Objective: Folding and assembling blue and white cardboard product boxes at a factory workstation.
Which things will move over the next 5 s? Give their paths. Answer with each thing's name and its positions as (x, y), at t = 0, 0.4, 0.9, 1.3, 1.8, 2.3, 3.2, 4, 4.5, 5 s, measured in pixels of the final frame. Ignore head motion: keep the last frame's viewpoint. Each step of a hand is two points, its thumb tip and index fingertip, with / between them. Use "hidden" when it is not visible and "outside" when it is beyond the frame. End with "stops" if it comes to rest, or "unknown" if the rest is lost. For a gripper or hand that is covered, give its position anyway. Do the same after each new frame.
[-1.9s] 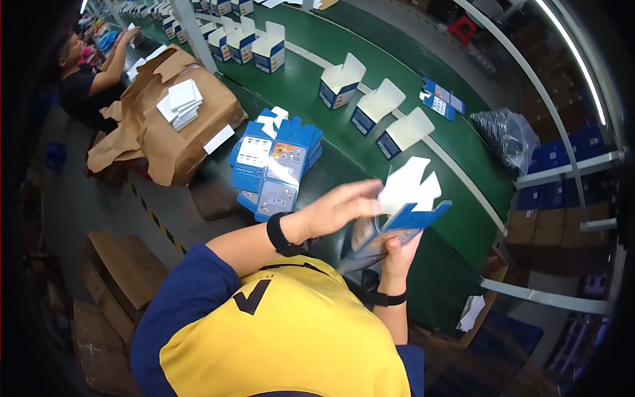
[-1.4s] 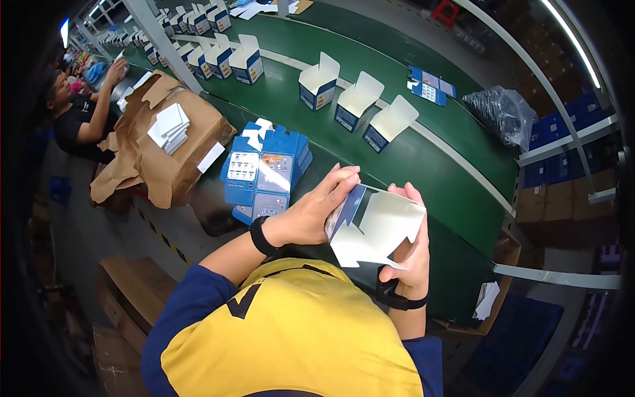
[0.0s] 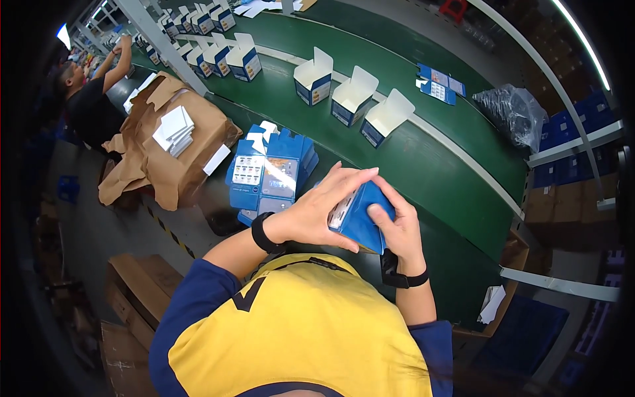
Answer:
blue and white cardboard box: (359, 214) (383, 219) (406, 131) (373, 121) stops
blue and white cardboard box: (268, 173) (268, 173) (268, 173) (271, 179) (275, 179) (361, 188) (400, 190) (404, 224) stops
left hand: (357, 249)/(377, 174) (369, 246)/(379, 176) (278, 180)/(254, 133) (261, 183)/(235, 137) (260, 167)/(224, 139) (351, 150)/(333, 138) (383, 242)/(393, 170) (378, 263)/(398, 200) (376, 260)/(383, 179) (380, 256)/(392, 220)
right hand: (368, 208)/(373, 174) (430, 192)/(420, 162) (401, 159)/(435, 140) (372, 176)/(398, 162) (276, 201)/(311, 172) (360, 187)/(361, 179) (391, 215)/(408, 176) (436, 213)/(442, 185) (420, 230)/(439, 193) (428, 233)/(430, 191)

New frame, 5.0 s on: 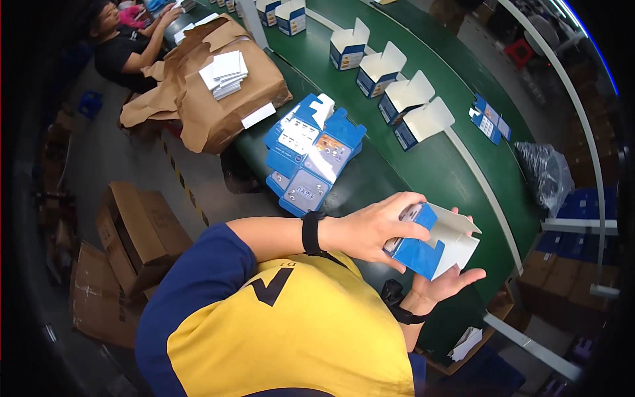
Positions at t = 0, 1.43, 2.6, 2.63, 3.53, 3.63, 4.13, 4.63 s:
blue and white cardboard box: (433, 238) (439, 231) (426, 197) (424, 201) (423, 112) stops
blue and white cardboard box: (314, 154) (314, 154) (314, 154) (314, 154) (318, 153) (323, 154) (335, 155) (427, 216)
left hand: (404, 264)/(432, 233) (392, 266)/(430, 218) (407, 236)/(439, 269) (406, 231)/(437, 265) (314, 165)/(306, 112) (318, 165)/(316, 115) (330, 115)/(317, 110) (399, 252)/(432, 204)
right hand: (457, 257)/(466, 217) (458, 222)/(453, 199) (455, 231)/(432, 209) (456, 230)/(434, 208) (385, 180)/(387, 174) (354, 176)/(357, 167) (335, 190)/(361, 165) (397, 226)/(439, 197)

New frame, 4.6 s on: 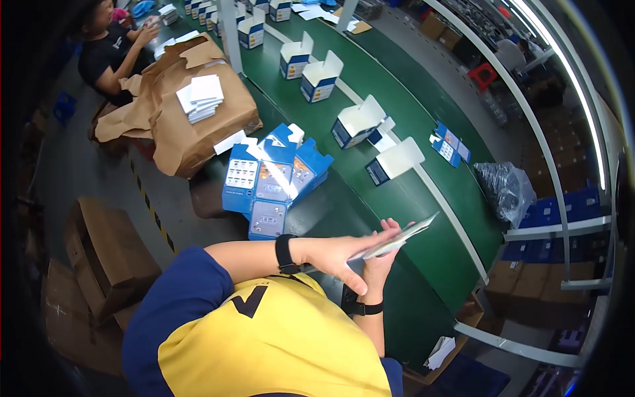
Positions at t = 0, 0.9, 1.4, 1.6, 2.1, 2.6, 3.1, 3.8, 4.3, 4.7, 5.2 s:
blue and white cardboard box: (393, 240) (394, 255) (373, 244) (368, 246) (395, 255) (402, 207) (406, 156) stops
blue and white cardboard box: (260, 184) (260, 184) (260, 184) (260, 184) (260, 184) (260, 184) (256, 176) (367, 212) (395, 241) (390, 246) (389, 243)
left hand: (369, 273)/(397, 229) (361, 295)/(390, 257) (353, 280)/(382, 226) (344, 280)/(382, 231) (355, 288)/(386, 225) (322, 228)/(361, 212) (236, 186)/(228, 171) (364, 200)/(358, 155) (357, 286)/(387, 230) (352, 255)/(387, 206) (358, 277)/(386, 241)
right hand: (367, 250)/(403, 221) (430, 271)/(434, 234) (378, 251)/(396, 221) (361, 246)/(377, 217) (416, 252)/(418, 215) (397, 234)/(401, 217) (376, 197)/(405, 191) (358, 245)/(365, 231) (381, 258)/(427, 228) (385, 282)/(416, 225) (412, 248)/(421, 222)

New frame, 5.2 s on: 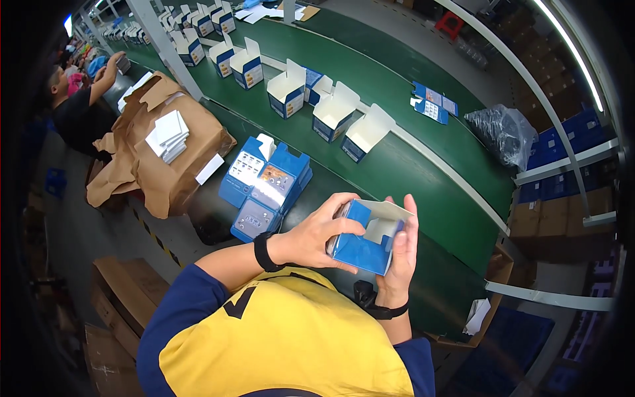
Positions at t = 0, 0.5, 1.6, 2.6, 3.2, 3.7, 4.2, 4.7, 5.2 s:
blue and white cardboard box: (369, 235) (357, 235) (365, 252) (361, 271) (399, 146) (367, 131) stops
blue and white cardboard box: (263, 186) (263, 186) (263, 186) (263, 186) (263, 186) (268, 189) (322, 200) (389, 243) (379, 254)
left hand: (353, 274)/(368, 233) (348, 267)/(370, 208) (353, 276)/(358, 237) (362, 308)/(400, 201) (291, 187)/(298, 136) (258, 184)/(246, 142) (319, 179)/(311, 160) (360, 287)/(382, 241) (356, 239)/(369, 186)
right hand: (400, 233)/(408, 199) (363, 231)/(381, 197) (401, 219)/(407, 194) (414, 236)/(398, 217) (398, 167)/(426, 148) (353, 178)/(378, 169) (327, 242)/(352, 224) (380, 263)/(434, 227) (382, 311)/(427, 223)

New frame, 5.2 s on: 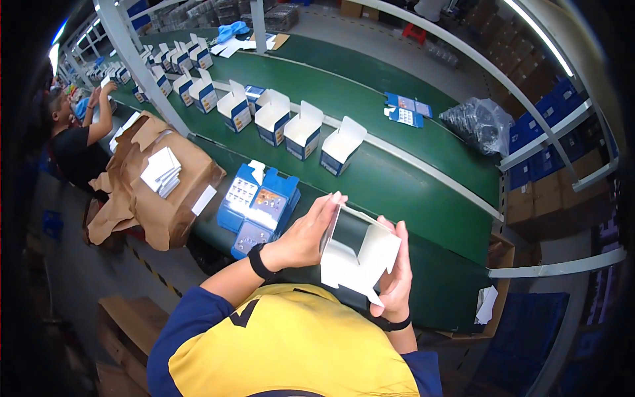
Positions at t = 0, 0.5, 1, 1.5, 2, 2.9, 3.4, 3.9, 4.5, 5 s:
blue and white cardboard box: (359, 253) (371, 247) (359, 250) (347, 257) (353, 268) (367, 254) (335, 203) (379, 157) stops
blue and white cardboard box: (256, 206) (256, 206) (256, 206) (256, 206) (256, 206) (256, 206) (256, 206) (276, 212) (291, 202) (352, 233)
left hand: (340, 246)/(341, 193) (350, 281)/(366, 244) (348, 285)/(360, 226) (338, 286)/(368, 230) (336, 293)/(370, 252) (360, 274)/(377, 238) (326, 242)/(354, 252) (275, 223)/(254, 182) (286, 204)/(254, 172) (340, 221)/(328, 193)
right hand: (368, 305)/(402, 218) (384, 241)/(403, 206) (358, 261)/(379, 220) (349, 256)/(356, 223) (352, 261)/(357, 230) (428, 242)/(408, 207) (363, 215)/(350, 201) (367, 177)/(391, 160) (301, 231)/(321, 206) (363, 270)/(372, 214)

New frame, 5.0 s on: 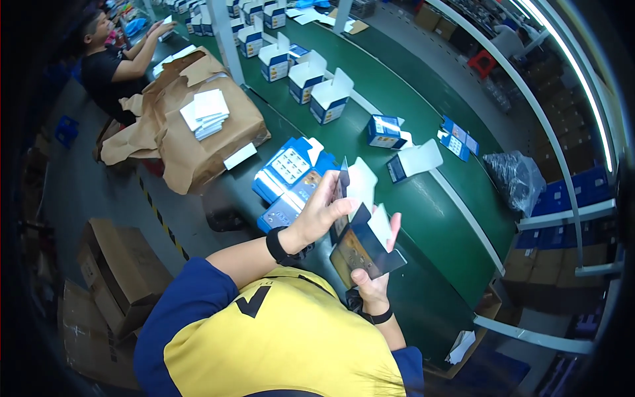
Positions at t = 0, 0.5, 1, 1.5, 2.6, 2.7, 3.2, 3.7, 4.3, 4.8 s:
blue and white cardboard box: (361, 226) (410, 250) (406, 263) (396, 262) (391, 271) (392, 275) (401, 273) (427, 181) (412, 164) (412, 164)
blue and white cardboard box: (293, 181) (293, 181) (293, 181) (293, 181) (293, 181) (293, 181) (293, 181) (299, 194) (328, 209) (375, 238)
left hand: (355, 205)/(352, 178) (365, 273)/(395, 220) (365, 270)/(396, 236) (363, 281)/(389, 253) (351, 298)/(405, 240) (348, 298)/(404, 242) (370, 290)/(408, 262) (301, 199)/(304, 151) (321, 199)/(320, 182) (383, 219)/(383, 187)
right hand: (359, 267)/(387, 217) (397, 283)/(437, 234) (401, 280)/(425, 235) (410, 263)/(420, 230) (372, 268)/(393, 235) (374, 268)/(393, 237) (442, 258)/(434, 236) (408, 199)/(434, 185) (355, 222)/(356, 214) (359, 265)/(370, 252)

